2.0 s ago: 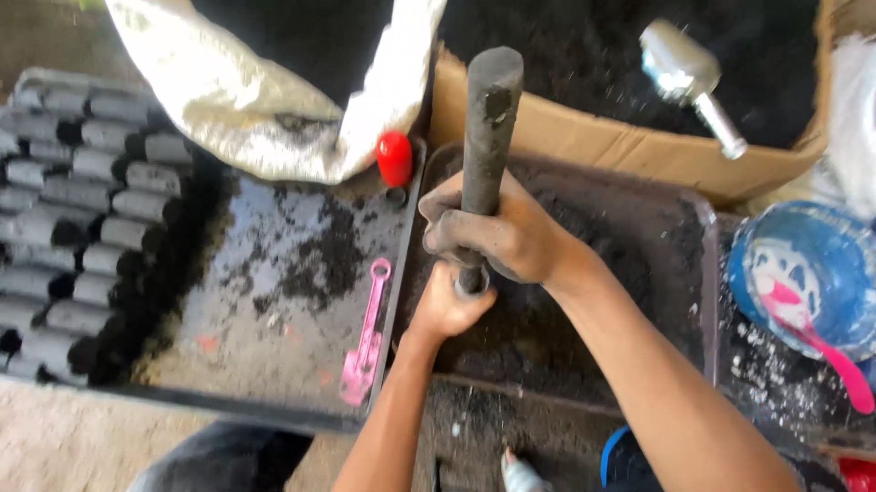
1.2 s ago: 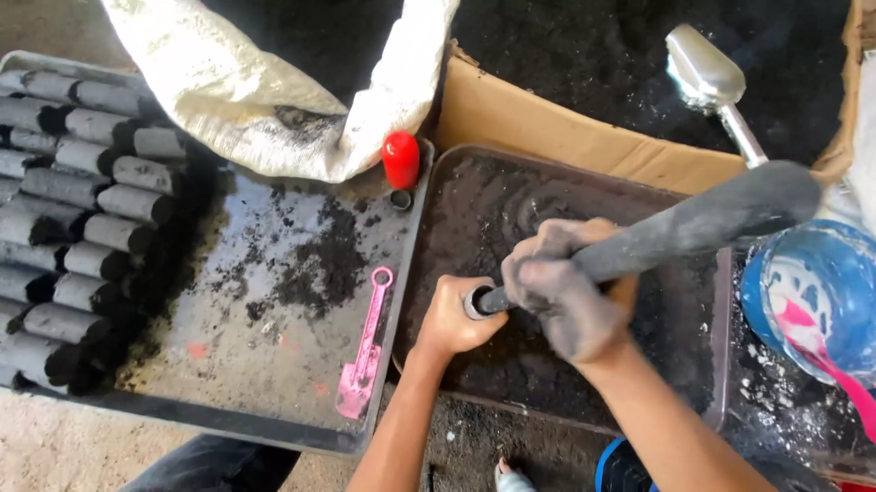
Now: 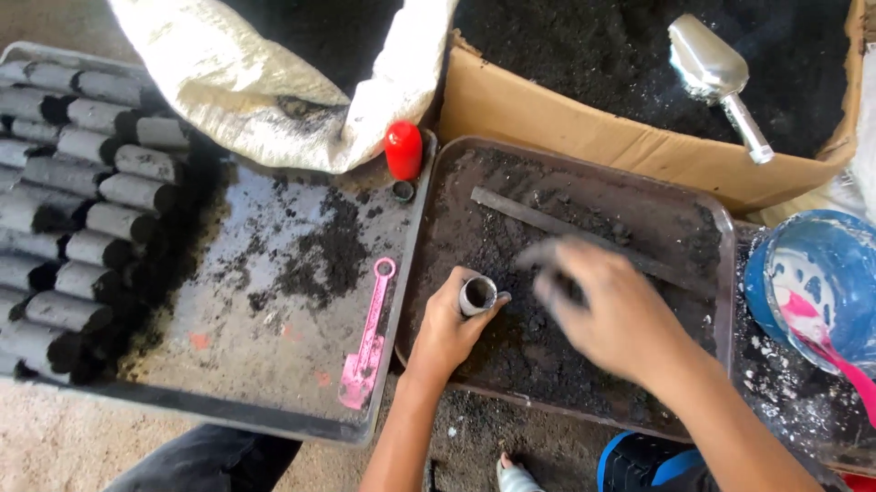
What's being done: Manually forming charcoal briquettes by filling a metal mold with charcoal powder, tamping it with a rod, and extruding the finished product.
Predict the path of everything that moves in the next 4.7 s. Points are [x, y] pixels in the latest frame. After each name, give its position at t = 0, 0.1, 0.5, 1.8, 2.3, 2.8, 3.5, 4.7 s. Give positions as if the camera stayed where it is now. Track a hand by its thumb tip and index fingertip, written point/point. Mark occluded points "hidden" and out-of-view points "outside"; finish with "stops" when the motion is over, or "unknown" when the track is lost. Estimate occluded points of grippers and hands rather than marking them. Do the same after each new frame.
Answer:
dark tamping rod: [593, 243] [593, 243] [593, 243] [593, 243] [593, 243] [591, 243] [694, 191] [571, 368]
metal tube mold: [476, 295] [475, 296] [465, 303] [465, 306] [490, 351] [460, 353] [463, 352] [480, 305]
left hand: [505, 301]/[485, 293] [498, 306]/[484, 297] [484, 317]/[479, 305] [479, 325]/[484, 300] [465, 302]/[474, 297] [449, 308]/[475, 312] [455, 300]/[485, 307] [464, 262]/[464, 264]
right hand: [537, 288]/[529, 263] [518, 335]/[492, 300] [484, 351]/[503, 359] [475, 338]/[495, 346] [503, 396]/[505, 375] [568, 252]/[578, 223] [686, 233]/[686, 205] [585, 443]/[589, 424]

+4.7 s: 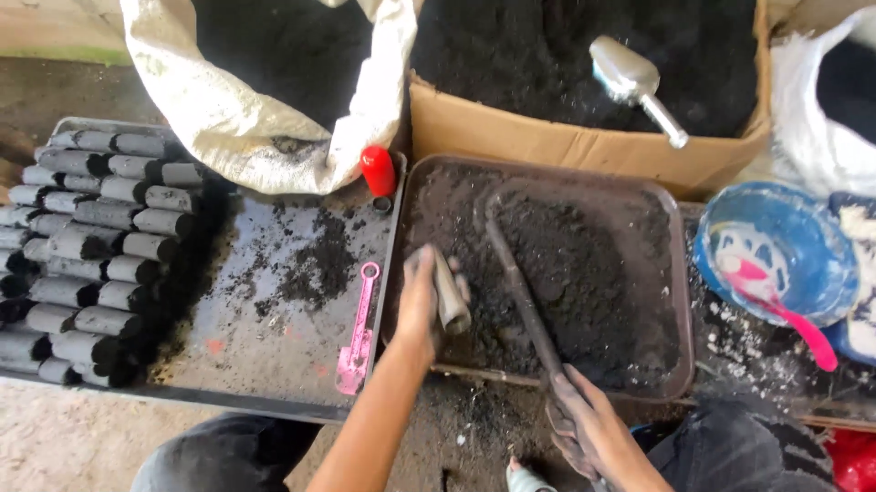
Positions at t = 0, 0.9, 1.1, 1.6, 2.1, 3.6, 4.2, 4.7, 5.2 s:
dark tamping rod: [543, 348] [488, 397] [484, 390] [475, 393] [474, 392] [510, 392] [513, 404] [520, 442] [611, 364]
metal tube mold: [448, 291] [457, 279] [463, 279] [461, 282] [460, 277] [519, 301] [517, 306] [522, 349] [608, 269]
cylindrical charcoal briquette: hidden hidden hidden hidden hidden [523, 254] [517, 263] [519, 273] [509, 255]
left hand: [429, 254]/[432, 259] [441, 241]/[457, 250] [449, 242]/[467, 260] [455, 246]/[468, 266] [454, 245]/[468, 266] [522, 268]/[526, 291] [520, 272]/[523, 296] [526, 311]/[527, 333] [502, 279]/[502, 230]
right hand: [552, 406]/[557, 391] [513, 433]/[513, 425] [502, 429]/[507, 423] [488, 442]/[498, 425] [488, 425]/[501, 416] [526, 440]/[530, 430] [530, 444]/[533, 429] [540, 464]/[533, 449] [628, 390]/[624, 373]

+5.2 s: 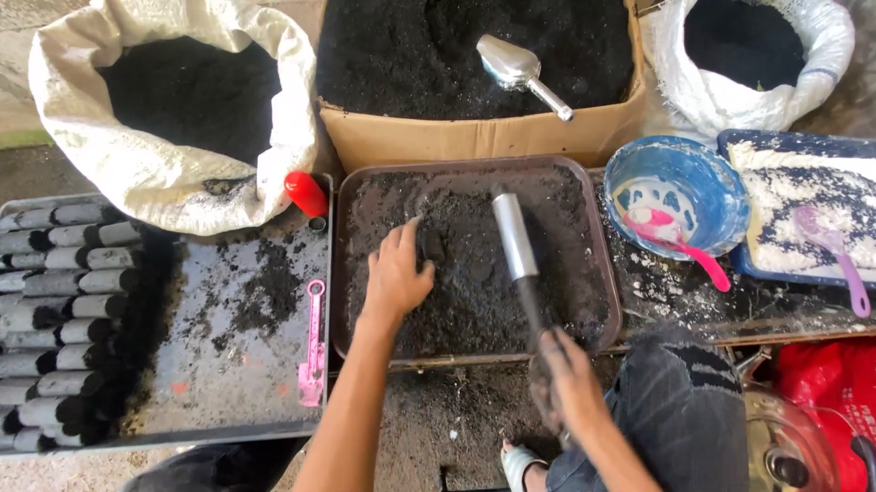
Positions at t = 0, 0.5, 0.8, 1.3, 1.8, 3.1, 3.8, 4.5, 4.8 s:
dark tamping rod: [537, 321] [545, 309] [532, 318] [523, 315] [520, 313] [544, 317] [531, 293] [518, 229] [518, 229]
metal tube mold: [515, 236] [533, 235] [530, 238] [525, 238] [526, 237] [516, 235] [387, 201] [358, 271] [360, 267]
cylindrical charcoal briquette: [426, 242] [412, 238] [291, 274] [136, 408] [126, 427] stops
left hand: [426, 265]/[417, 221] [427, 254]/[408, 215] [310, 290]/[279, 246] [171, 412]/[112, 416] [151, 432]/[90, 433] [420, 293]/[477, 261] [378, 226]/[373, 191] [379, 274]/[362, 266] [378, 271]/[367, 261]
right hand: [545, 339]/[550, 327] [552, 317]/[553, 321] [542, 320]/[536, 341] [537, 318]/[530, 340] [537, 318]/[530, 339] [534, 333]/[529, 332] [538, 358]/[538, 339] [497, 277]/[513, 243] [456, 284]/[465, 241]

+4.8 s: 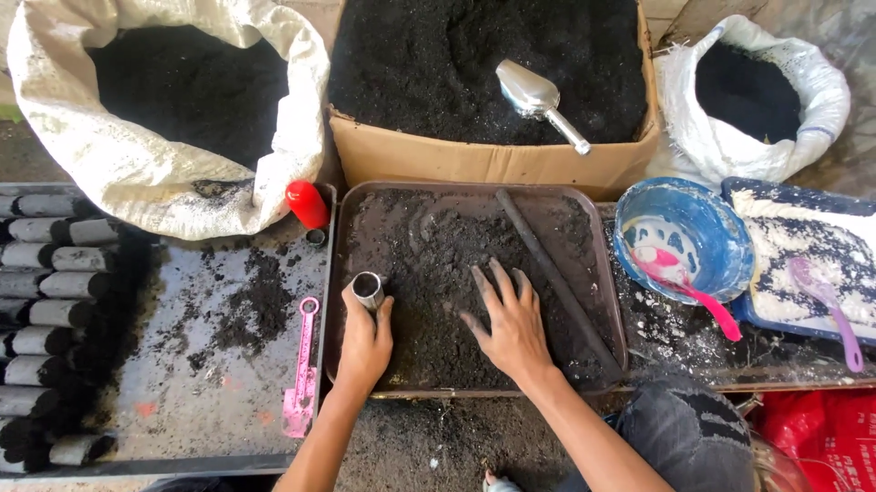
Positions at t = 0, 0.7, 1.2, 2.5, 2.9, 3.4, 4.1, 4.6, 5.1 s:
metal tube mold: [367, 290] [367, 286] [369, 289] [372, 287] [375, 286] [377, 304] [377, 310] [377, 309] [380, 304]
left hand: [386, 295]/[374, 284] [386, 295]/[373, 285] [392, 301]/[377, 285] [395, 293]/[380, 288] [399, 294]/[383, 286] [402, 307]/[389, 295] [395, 312]/[383, 289] [396, 308]/[384, 291] [397, 313]/[389, 297]
right hand: [466, 314]/[479, 269] [493, 310]/[491, 287] [487, 279]/[495, 283] [502, 288]/[510, 271] [513, 277]/[521, 255] [497, 279]/[503, 255] [377, 313]/[361, 296] [375, 312]/[357, 284] [383, 331]/[373, 309]

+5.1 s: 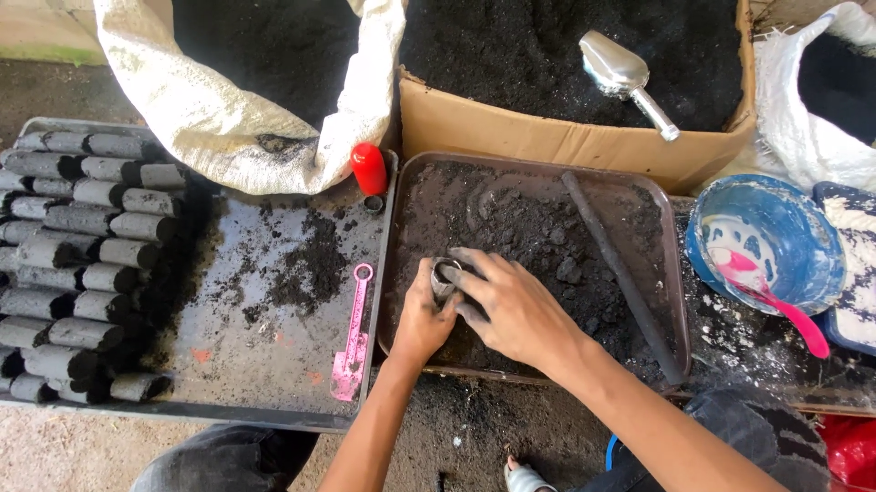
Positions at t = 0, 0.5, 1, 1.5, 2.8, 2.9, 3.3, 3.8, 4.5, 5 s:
left hand: [461, 289]/[455, 272] [469, 279]/[457, 268] [471, 279]/[459, 270] [472, 280]/[459, 271] [475, 278]/[454, 258] [470, 277]/[452, 258] [461, 282]/[444, 253] [465, 277]/[458, 259] [468, 277]/[458, 269] [471, 277]/[458, 270]
right hand: [458, 305]/[447, 282] [554, 290]/[550, 252] [536, 285]/[532, 267] [568, 302]/[552, 273] [504, 276]/[497, 242] [479, 275]/[470, 243] [468, 280]/[461, 269] [456, 285]/[448, 271] [543, 306]/[531, 283] [566, 293]/[554, 275]

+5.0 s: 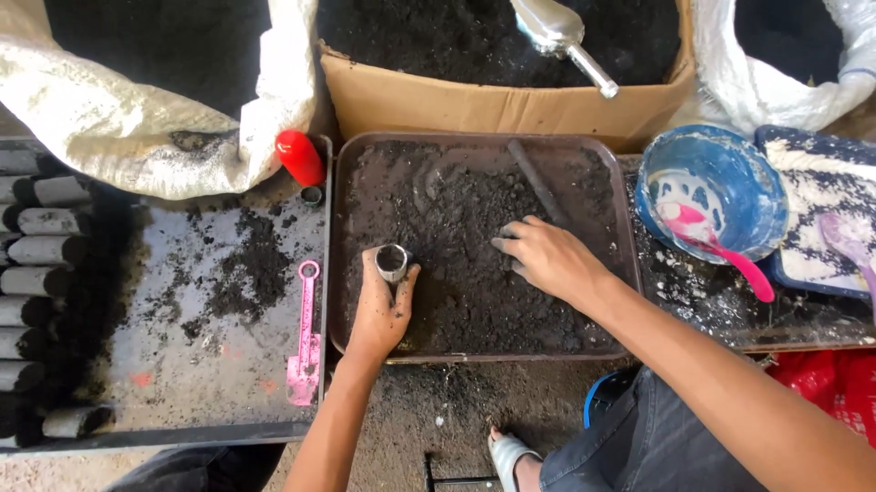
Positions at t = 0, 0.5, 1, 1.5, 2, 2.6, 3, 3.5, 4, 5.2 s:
dark tamping rod: [560, 221] [560, 221] [560, 221] [560, 221] [560, 221] [560, 221] [560, 221] [560, 221] [560, 221] [571, 240]
left hand: [412, 263]/[399, 257] [412, 267]/[398, 256] [410, 266]/[396, 252] [406, 275]/[366, 243] [410, 270]/[385, 243] [413, 265]/[396, 255] [412, 265]/[396, 255] [410, 264]/[392, 253] [405, 269]/[379, 243] [412, 262]/[396, 253]
right hand: [517, 266]/[503, 249] [497, 244]/[496, 228] [407, 263]/[399, 239] [400, 276]/[385, 256] [430, 267]/[420, 254] [491, 309]/[478, 289] [490, 288]/[484, 283] [418, 253]/[409, 230] [386, 272]/[369, 246] [571, 274]/[585, 256]

